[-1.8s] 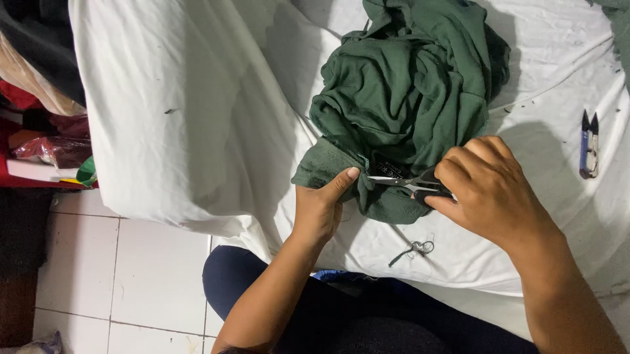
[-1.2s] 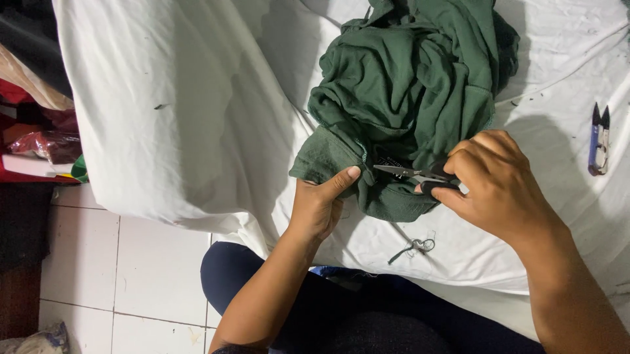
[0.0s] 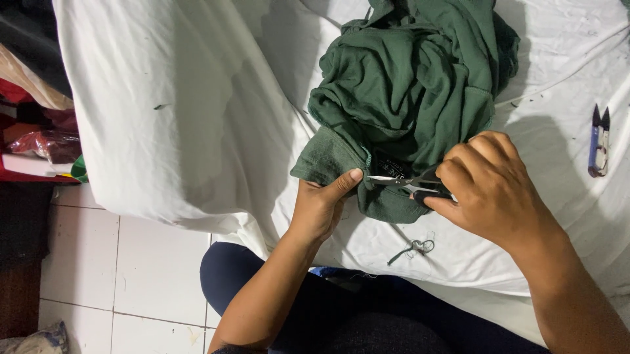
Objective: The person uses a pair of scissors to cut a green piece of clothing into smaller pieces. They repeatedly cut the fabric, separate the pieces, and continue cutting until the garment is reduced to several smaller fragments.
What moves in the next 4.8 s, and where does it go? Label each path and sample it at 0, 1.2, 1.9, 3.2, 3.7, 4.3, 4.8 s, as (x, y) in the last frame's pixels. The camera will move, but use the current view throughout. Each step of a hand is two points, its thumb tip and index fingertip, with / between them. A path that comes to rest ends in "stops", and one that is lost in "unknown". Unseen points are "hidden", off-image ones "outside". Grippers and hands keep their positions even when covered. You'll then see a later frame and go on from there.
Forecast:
black-handled scissors: (408, 183) (396, 184) (398, 182) (423, 187) (375, 185) (412, 197) (404, 201)
left hand: (357, 171)/(349, 147) (359, 171)/(358, 165) (360, 173)/(350, 153) (355, 163)/(345, 150) (367, 173)/(352, 158) (362, 168)/(348, 152) (366, 179)/(355, 153)
right hand: (415, 196)/(451, 181) (403, 194)/(433, 190) (403, 196)/(433, 188) (401, 189)/(426, 198) (389, 178)/(399, 201) (395, 208)/(435, 206) (399, 218)/(435, 210)

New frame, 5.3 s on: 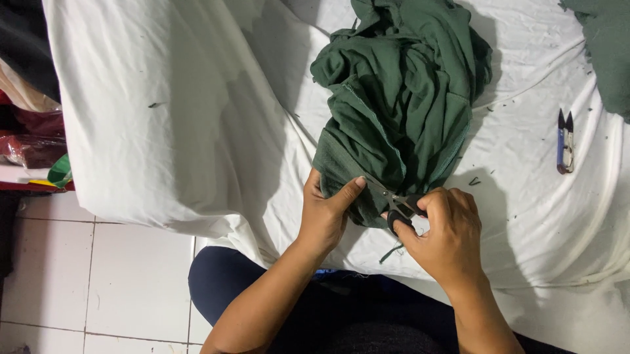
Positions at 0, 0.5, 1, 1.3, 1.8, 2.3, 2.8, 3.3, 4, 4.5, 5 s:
green garment: (397, 103) (398, 107) (399, 103) (399, 103) (403, 112) (398, 119) (396, 121) (397, 116) (379, 109) (379, 109) (379, 117)
black-handled scissors: (394, 200) (398, 199) (410, 173) (437, 170) (522, 183) (478, 193) (467, 194) (444, 130) (428, 177) (386, 166) (402, 180)
left hand: (368, 174)/(352, 158) (367, 174)/(351, 159) (377, 183)/(355, 158) (371, 183)/(358, 160) (332, 175)/(342, 180) (342, 175)/(356, 158) (366, 185)/(367, 169) (368, 186)/(369, 169) (332, 173)/(338, 162) (346, 174)/(336, 195) (347, 176)/(347, 177)
right hand: (391, 213)/(422, 211) (403, 209)/(426, 212) (392, 188)/(426, 193) (411, 178)/(441, 187) (476, 193)/(501, 194) (445, 197)/(465, 209) (446, 185)/(476, 204) (416, 135)/(449, 149) (402, 177)/(443, 183) (371, 168)/(400, 179) (374, 183)/(399, 191)

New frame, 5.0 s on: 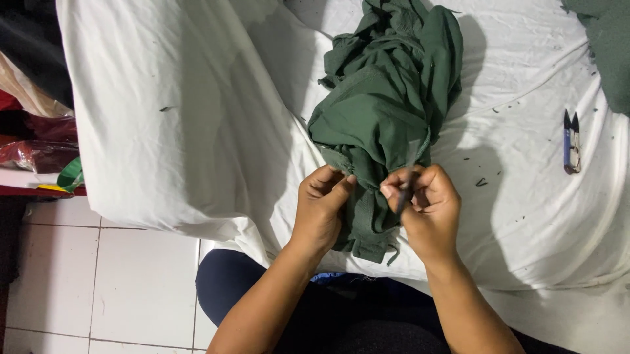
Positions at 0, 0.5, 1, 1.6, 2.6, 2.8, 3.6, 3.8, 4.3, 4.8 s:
black-handled scissors: (408, 182) (387, 182) (395, 179) (400, 180) (397, 199) stops
left hand: (352, 179)/(352, 180) (361, 178)/(349, 182) (340, 164)/(321, 154) (346, 167)/(342, 171) (355, 175)/(346, 163) (355, 178)/(349, 170) (357, 180)/(351, 172) stops
right hand: (379, 186)/(405, 193) (373, 187)/(402, 192) (377, 184)/(408, 191) (382, 184)/(412, 193) (402, 221)/(426, 208) (388, 226)/(423, 210) (386, 220)/(422, 212) (390, 217)/(422, 211) (382, 224)/(418, 206) (384, 220)/(416, 213)

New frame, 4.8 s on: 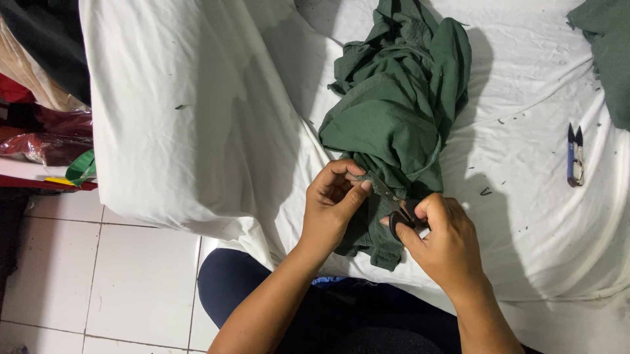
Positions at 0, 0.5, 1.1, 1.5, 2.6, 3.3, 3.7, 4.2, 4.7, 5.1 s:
black-handled scissors: (400, 205) (399, 208) (398, 209) (399, 210) (407, 208) (445, 198) (414, 174) (445, 154) (459, 165) (472, 133)
left hand: (368, 184)/(362, 177) (364, 181)/(359, 173) (361, 180)/(350, 180) (362, 181)/(350, 181) (365, 183)/(353, 183) (366, 183)/(352, 185) (379, 187)/(360, 165) (381, 184)/(368, 179) (325, 151)/(323, 137) (359, 178)/(352, 164)
right hand: (390, 224)/(422, 219) (389, 236)/(426, 219) (389, 237)/(427, 222) (392, 237)/(429, 224) (402, 226)/(431, 223) (425, 211)/(462, 214) (395, 185)/(424, 188) (413, 163)/(440, 169) (440, 162)/(460, 172) (455, 125)/(479, 137)

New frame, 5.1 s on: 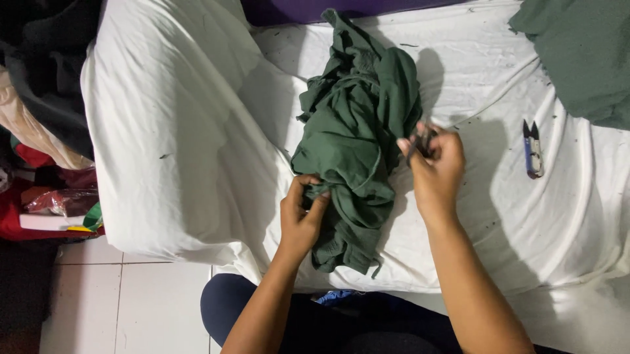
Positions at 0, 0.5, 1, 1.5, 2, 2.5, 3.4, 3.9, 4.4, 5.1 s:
green garment: (354, 146) (333, 75) (339, 135) (334, 96) (380, 108) (383, 107) (382, 123) (357, 86) (360, 101) (356, 121)
black-handled scissors: (419, 141) (550, 76) (456, 122) (414, 27) (439, 125) (459, 90) (387, 116) (438, 97) (418, 151) (434, 193)
left hand: (325, 193)/(317, 182) (190, 88)/(197, 81) (278, 157)/(260, 136) (257, 121)/(234, 89) (267, 128)/(274, 113) (280, 151)/(277, 143) (317, 184)/(309, 135) (290, 138)/(290, 113) (268, 168)/(275, 159) (272, 167)/(261, 156)
right hand: (403, 135)/(426, 143) (501, 101)/(526, 87) (437, 121)/(468, 111) (402, 44)/(422, 42) (420, 128)/(446, 131) (436, 102)/(456, 104) (390, 129)/(405, 120) (427, 110)/(448, 106) (403, 154)/(428, 153) (412, 195)/(434, 199)

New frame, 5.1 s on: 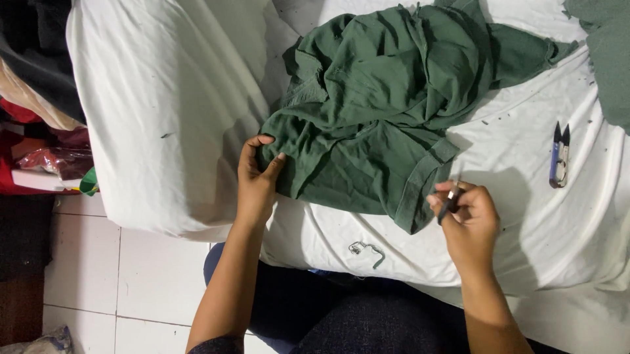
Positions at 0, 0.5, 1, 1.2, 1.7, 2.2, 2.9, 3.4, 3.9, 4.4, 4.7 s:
green garment: (379, 110) (381, 110) (381, 110) (370, 123) (369, 121) (368, 120) (379, 123) (367, 120) (387, 102) (385, 127) (380, 106)
black-handled scissors: (452, 197) (437, 205) (447, 185) (425, 241) (421, 212) (423, 191) (477, 147) (421, 96) (529, 84) (503, 122) (485, 78)
left hand: (283, 152)/(272, 139) (276, 146)/(265, 139) (269, 158)/(264, 139) (265, 154)/(259, 138) (331, 179)/(330, 167) (365, 194)/(361, 177) (307, 174)/(306, 180) (344, 211)/(336, 167) (287, 156)/(282, 149) (324, 195)/(317, 146) (297, 149)/(293, 130)
right hand: (428, 195)/(450, 204) (418, 202)/(440, 209) (425, 188)/(450, 193) (407, 253)/(419, 244) (405, 206)/(433, 221) (406, 190)/(427, 195) (462, 158)/(485, 170) (408, 111)/(438, 114) (495, 119)/(525, 119) (470, 133)/(501, 147) (465, 86)/(491, 94)

